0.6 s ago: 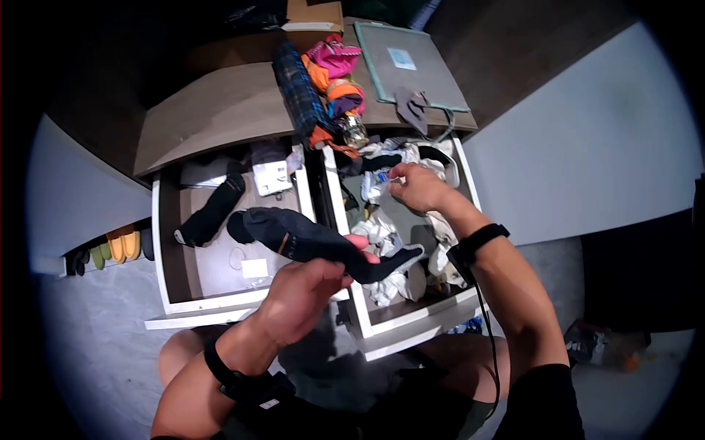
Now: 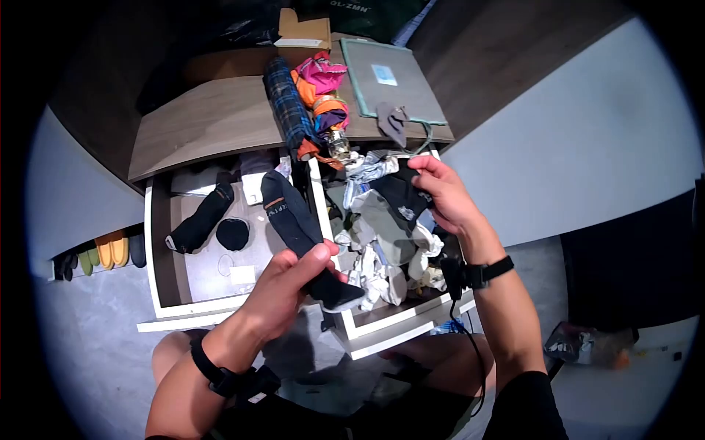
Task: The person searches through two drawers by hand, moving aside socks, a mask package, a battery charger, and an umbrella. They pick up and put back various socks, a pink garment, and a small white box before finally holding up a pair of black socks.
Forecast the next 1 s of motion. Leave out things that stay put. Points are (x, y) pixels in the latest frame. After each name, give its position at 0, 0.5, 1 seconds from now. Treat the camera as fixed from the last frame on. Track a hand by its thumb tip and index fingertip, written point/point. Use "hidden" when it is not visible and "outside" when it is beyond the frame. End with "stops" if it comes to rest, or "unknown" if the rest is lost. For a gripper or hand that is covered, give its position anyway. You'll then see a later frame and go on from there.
dark navy sock with orange lettering: (300, 233) (322, 242) (293, 220)
black sock with white markings: (401, 196) (386, 256) (352, 251)
left hand: (323, 248)/(339, 251) (335, 248)/(355, 247) (325, 233)/(329, 223)
right hand: (413, 181)/(407, 166) (429, 267)/(419, 244) (403, 264)/(393, 254)

